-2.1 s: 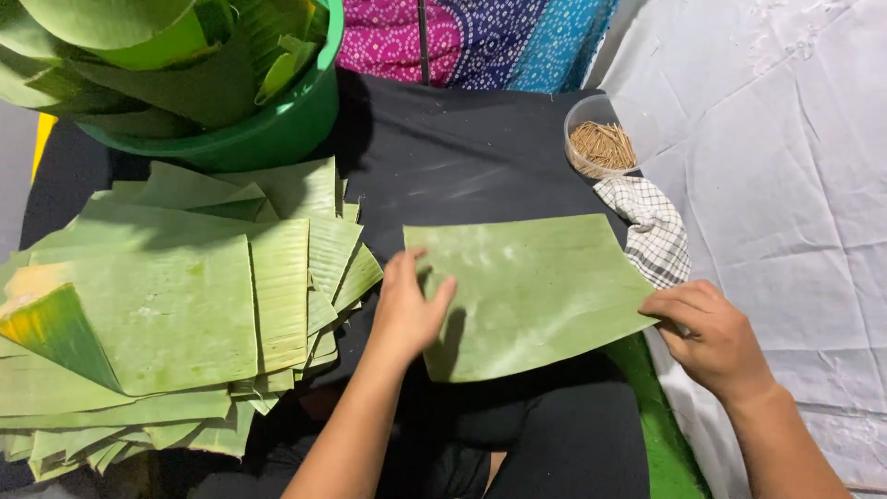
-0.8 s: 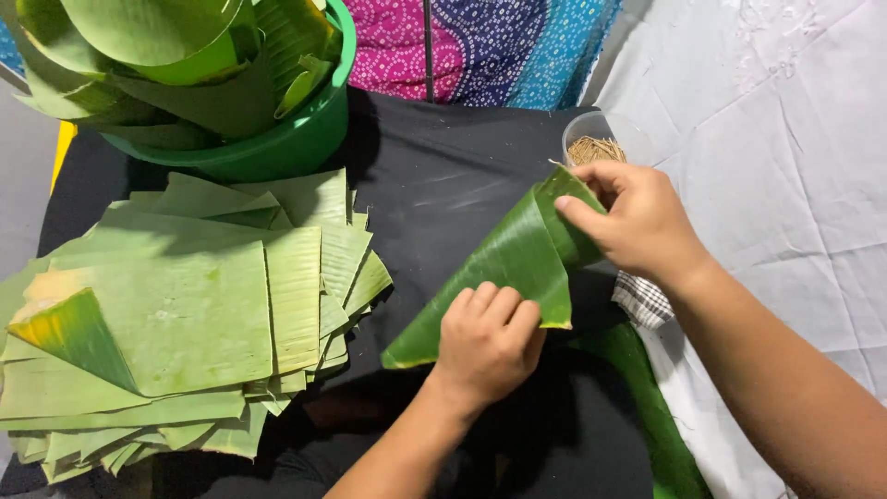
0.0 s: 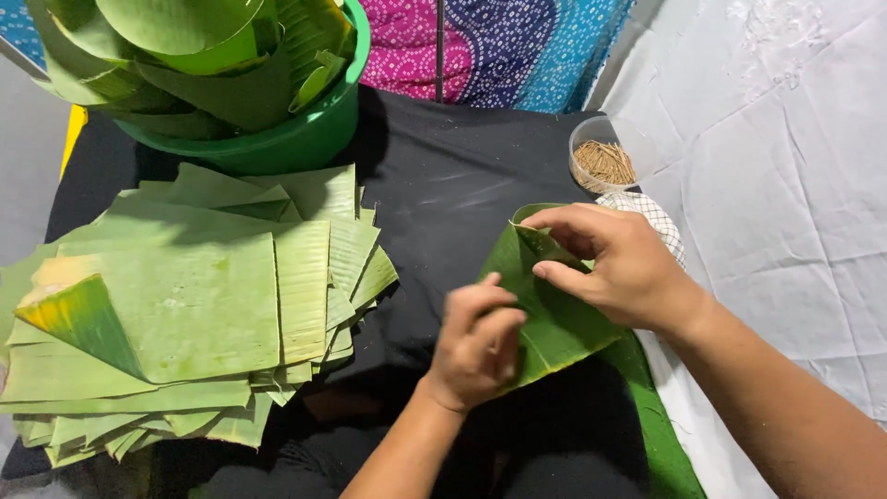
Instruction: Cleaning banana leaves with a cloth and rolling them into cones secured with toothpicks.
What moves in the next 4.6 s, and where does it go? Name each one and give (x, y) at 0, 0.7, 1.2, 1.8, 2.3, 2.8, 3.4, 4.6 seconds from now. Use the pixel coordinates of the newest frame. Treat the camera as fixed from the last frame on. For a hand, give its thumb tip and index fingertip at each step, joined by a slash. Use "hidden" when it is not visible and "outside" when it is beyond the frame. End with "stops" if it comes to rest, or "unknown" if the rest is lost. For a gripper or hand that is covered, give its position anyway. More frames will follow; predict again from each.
banana leaf: (543, 308) (501, 264) (523, 248) (583, 243) (529, 251) (495, 259) (516, 250) (495, 254)
left hand: (526, 319)/(523, 304) (509, 323)/(479, 281) (520, 329)/(487, 276) (506, 345)/(473, 286) (512, 357)/(488, 324) (493, 350)/(476, 321) (482, 348)/(480, 314) (495, 348)/(490, 320)
right hand: (539, 270)/(523, 230) (518, 266)/(527, 224) (504, 328)/(516, 285) (538, 308)/(560, 266) (486, 314)/(541, 258) (496, 338)/(514, 267) (503, 330)/(518, 277) (507, 349)/(499, 311)

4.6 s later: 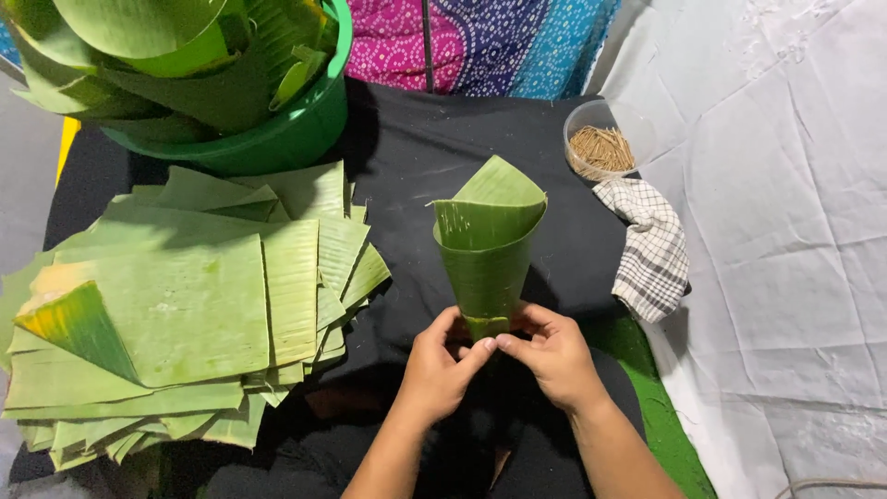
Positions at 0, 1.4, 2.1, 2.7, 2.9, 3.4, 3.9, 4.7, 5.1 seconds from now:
banana leaf: (486, 249) (530, 103) (514, 135) (465, 261) (463, 268) (473, 275) (484, 275) (483, 274) (493, 274)
left hand: (489, 345)/(484, 317) (547, 169)/(534, 158) (530, 205)/(511, 184) (490, 357)/(474, 315) (491, 367)/(470, 323) (496, 371)/(484, 336) (492, 371)/(479, 338) (496, 374)/(488, 337) (482, 364)/(492, 336)
right hand: (502, 346)/(493, 308) (600, 164)/(593, 154) (601, 145)/(601, 142) (511, 353)/(505, 347) (513, 370)/(506, 362) (513, 374)/(508, 365) (509, 373)/(502, 362) (518, 367)/(515, 366) (513, 357)/(509, 368)

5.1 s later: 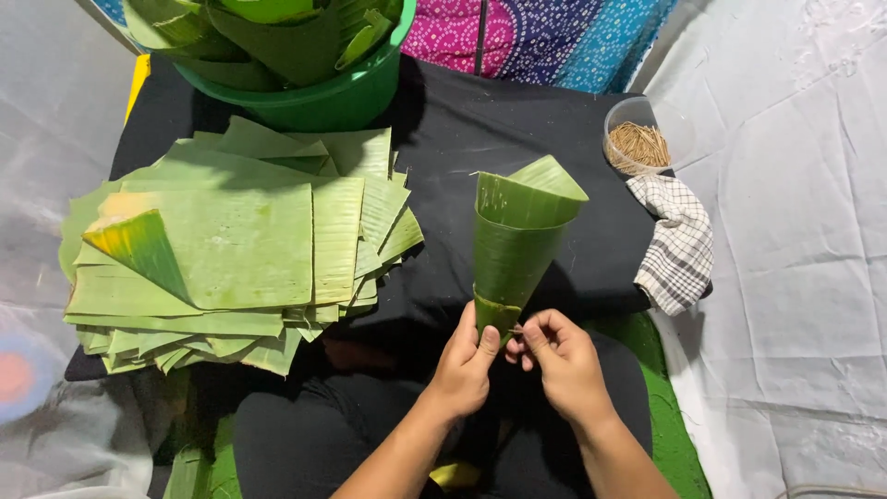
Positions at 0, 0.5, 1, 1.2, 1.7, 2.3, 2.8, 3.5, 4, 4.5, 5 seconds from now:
banana leaf: (517, 243) (528, 245) (535, 248) (535, 248) (527, 243) (539, 250) (544, 251) (547, 252) (497, 272) (506, 247) (506, 231)
checkered cloth: (675, 241) (675, 241) (675, 241) (675, 241) (675, 241) (675, 241) (675, 241) (675, 241) (675, 241) (661, 229) (684, 222)
left hand: (497, 326)/(509, 303) (497, 326)/(512, 312) (493, 330)/(511, 300) (492, 331)/(511, 300) (498, 341)/(510, 298) (505, 343)/(493, 279) (504, 342)/(495, 281) (508, 341)/(502, 281) (506, 325)/(499, 300) (499, 293)/(481, 265) (495, 273)/(485, 259)
right hand: (526, 327)/(521, 338) (518, 329)/(511, 336) (513, 329)/(501, 329) (510, 330)/(501, 334) (512, 323)/(504, 330) (513, 332)/(513, 340) (517, 340)/(516, 343) (516, 337)/(516, 341) (522, 344)/(524, 346) (643, 242)/(669, 201) (702, 223)/(695, 197)

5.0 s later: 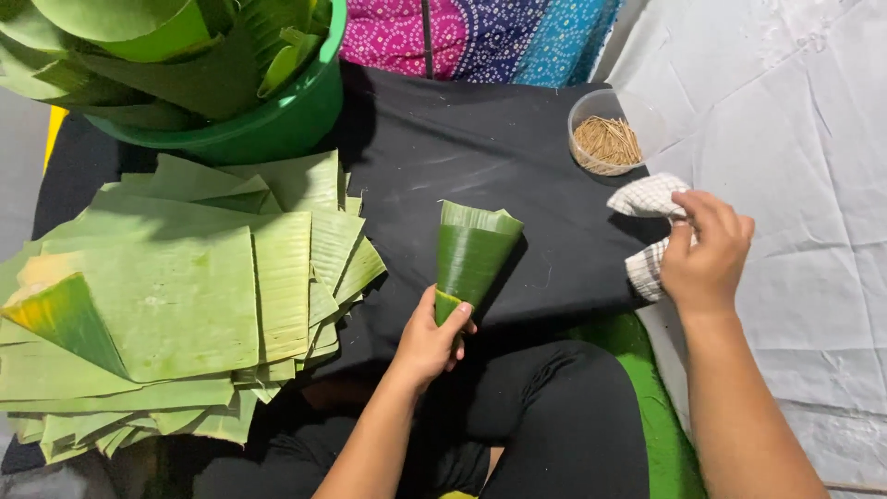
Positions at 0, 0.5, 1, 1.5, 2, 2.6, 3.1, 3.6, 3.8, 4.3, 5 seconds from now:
banana leaf: (471, 256) (491, 239) (476, 262) (471, 258) (477, 251) (475, 257) (486, 241) (478, 234) (491, 240) (481, 237) (474, 241)
checkered cloth: (654, 229) (456, 268) (532, 246) (535, 275) (519, 290) (529, 254) (452, 276) (459, 270) (451, 286) (527, 249) (531, 274)
left hand: (464, 305)/(454, 287) (478, 320)/(457, 296) (469, 316)/(454, 286) (461, 310)/(453, 286) (464, 315)/(456, 283) (467, 320)/(453, 283) (465, 319)/(452, 292) (459, 321)/(445, 284) (467, 317)/(448, 292) (465, 314)/(460, 261) (479, 316)/(469, 295)
right hand: (674, 226)/(663, 201) (489, 289)/(449, 272) (565, 232)/(524, 207) (540, 293)/(545, 252) (526, 293)/(542, 275) (529, 247)/(545, 209) (465, 279)/(448, 242) (478, 284)/(466, 239) (463, 293)/(445, 256) (522, 239)/(545, 215) (523, 266)/(549, 247)

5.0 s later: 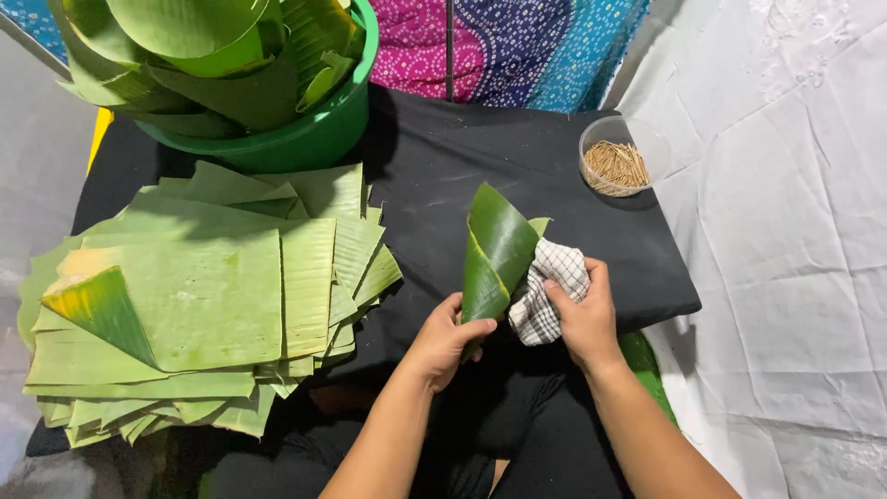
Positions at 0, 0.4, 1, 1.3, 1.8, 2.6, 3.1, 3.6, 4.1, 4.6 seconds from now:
banana leaf: (495, 252) (492, 243) (487, 266) (498, 241) (494, 280) (482, 271) (499, 250) (485, 279) (503, 240) (501, 263)
checkered cloth: (549, 287) (489, 304) (531, 257) (481, 279) (492, 222) (510, 267) (483, 312) (495, 262) (469, 266) (618, 217)
left hand: (497, 324)/(487, 304) (477, 310)/(481, 302) (484, 317)/(486, 320) (491, 319)/(488, 337) (493, 328)/(491, 324) (477, 315)/(482, 313) (476, 329)/(480, 325) (486, 321)/(487, 320) (489, 327)/(488, 323) (480, 322)/(482, 310)
right hand: (539, 280)/(565, 263) (522, 333)/(494, 288) (543, 265)/(531, 220) (507, 296)/(480, 262) (511, 237)/(485, 207) (529, 285)/(510, 245) (520, 324)/(485, 285) (520, 275)/(498, 241) (500, 276)/(468, 243) (626, 238)/(623, 195)

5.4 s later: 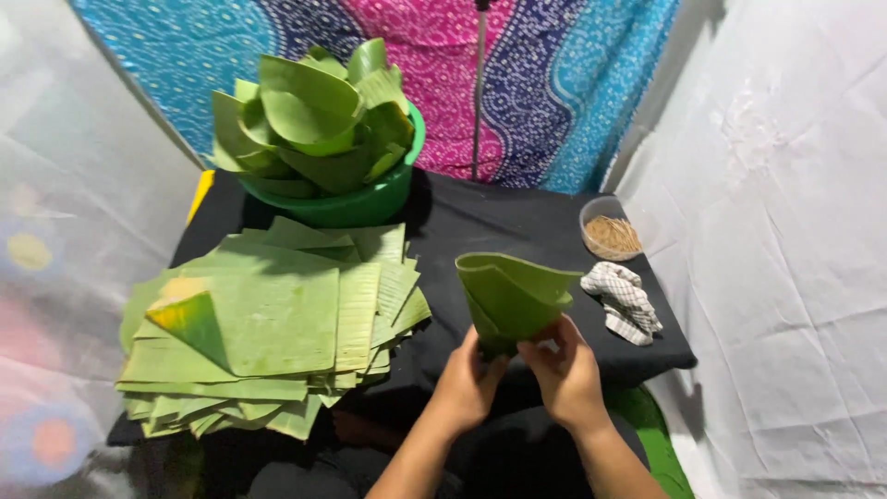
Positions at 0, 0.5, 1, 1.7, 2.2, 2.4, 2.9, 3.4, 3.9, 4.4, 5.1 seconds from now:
banana leaf: (513, 298) (499, 301) (456, 148) (405, 112) (398, 130) (397, 127) (401, 134) (409, 143) hidden hidden hidden
left hand: (501, 364)/(507, 322) (477, 364)/(486, 328) (437, 207)/(421, 181) (399, 196)/(379, 167) (396, 173)/(364, 146) (399, 176)/(375, 170) (314, 220)/(316, 218) (260, 182)/(260, 194) (291, 192)/(290, 203) (304, 213)/(305, 221) (261, 187)/(256, 195)
right hand: (525, 349)/(530, 324) (496, 354)/(506, 326) (439, 195)/(457, 173) (408, 152)/(411, 135) (405, 170)/(404, 130) (406, 143)/(411, 116) (428, 166)/(436, 136) (389, 193)/(407, 179) (419, 140)/(420, 133) (432, 145)/(428, 138) (389, 208)/(399, 200)

